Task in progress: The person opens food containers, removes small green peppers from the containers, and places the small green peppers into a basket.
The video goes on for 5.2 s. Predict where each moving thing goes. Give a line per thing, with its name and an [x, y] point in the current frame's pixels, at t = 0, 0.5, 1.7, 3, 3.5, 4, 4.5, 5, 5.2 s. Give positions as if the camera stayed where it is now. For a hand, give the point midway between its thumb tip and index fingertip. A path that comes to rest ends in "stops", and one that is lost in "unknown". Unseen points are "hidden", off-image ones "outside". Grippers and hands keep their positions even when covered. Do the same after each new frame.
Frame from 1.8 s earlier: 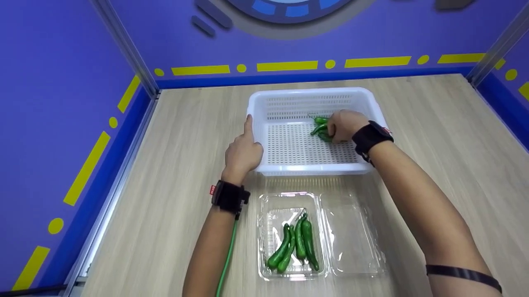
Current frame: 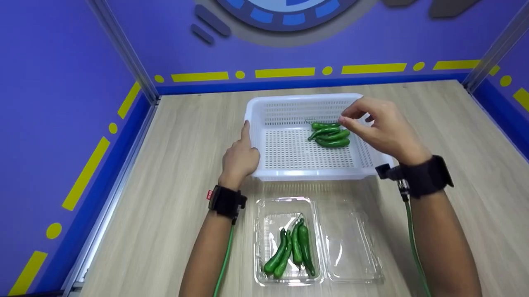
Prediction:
right hand: [343, 125] [337, 152] [296, 227] [287, 253] [282, 251] stops

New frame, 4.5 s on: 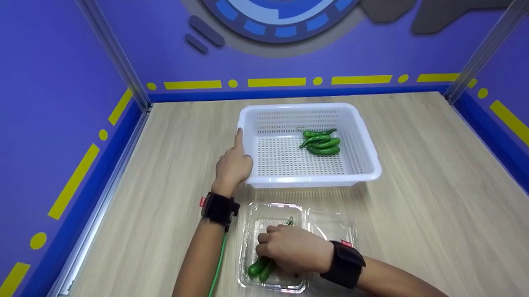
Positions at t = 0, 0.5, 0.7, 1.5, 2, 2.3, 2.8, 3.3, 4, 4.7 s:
small green pepper: [259, 265] [259, 263] [259, 263] [262, 263] [264, 265] [263, 264] [261, 262] [260, 259] [265, 249] [265, 245]
right hand: [273, 261] [274, 261] [273, 261] [272, 260] [274, 259] [273, 259] [273, 259] [273, 257] [273, 251] [271, 244]

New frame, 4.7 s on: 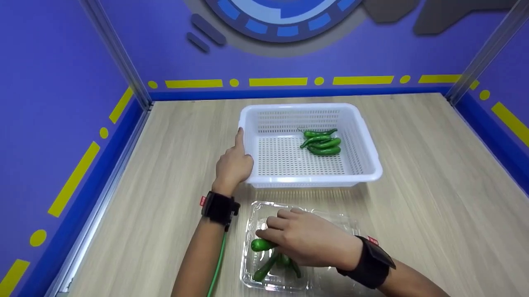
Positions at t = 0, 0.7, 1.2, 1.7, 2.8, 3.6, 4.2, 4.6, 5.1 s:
small green pepper: [264, 244] [267, 238] [268, 236] [280, 220] [310, 184] [311, 184] [311, 183] [311, 184] [316, 178]
right hand: [270, 244] [275, 241] [279, 240] [287, 224] [315, 189] [315, 189] [317, 188] [317, 188] [320, 184]

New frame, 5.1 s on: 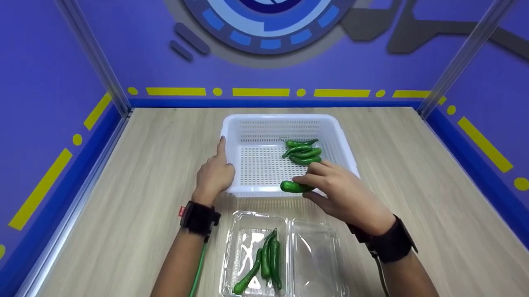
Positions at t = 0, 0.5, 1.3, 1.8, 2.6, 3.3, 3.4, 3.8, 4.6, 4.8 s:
small green pepper: [296, 187] [304, 174] [307, 168] [311, 165] [311, 152] [307, 152] [307, 152] [305, 150] [300, 147] [299, 147]
right hand: [301, 193] [306, 179] [311, 174] [316, 170] [318, 159] [313, 159] [313, 159] [312, 158] stops

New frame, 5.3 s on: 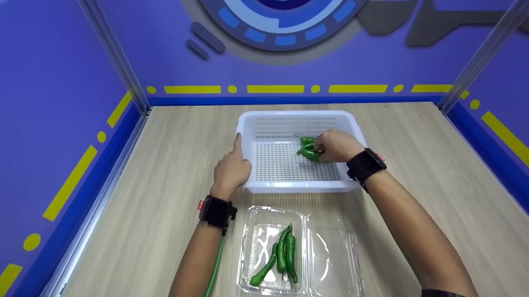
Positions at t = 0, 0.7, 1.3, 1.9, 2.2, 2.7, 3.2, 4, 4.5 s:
right hand: [323, 160] [329, 163] [333, 159] [331, 163] [327, 164] [320, 159] [317, 151] [318, 145] [316, 159]

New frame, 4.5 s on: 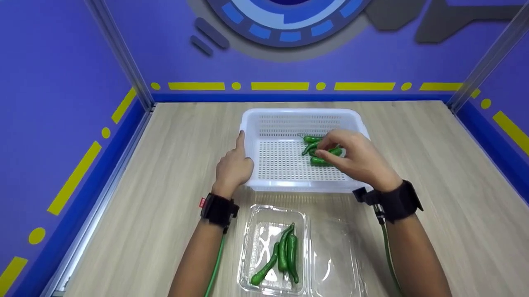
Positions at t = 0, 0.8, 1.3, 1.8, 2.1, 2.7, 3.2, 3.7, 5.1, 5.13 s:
small green pepper: [282, 252] [282, 252] [282, 252] [282, 252] [282, 252] [280, 257] [281, 256] [280, 255] [278, 241] [278, 241]
right hand: [320, 158] [304, 187] [284, 218] [281, 243] [279, 251] [280, 256] [285, 250] [281, 246] [287, 236] [287, 235]

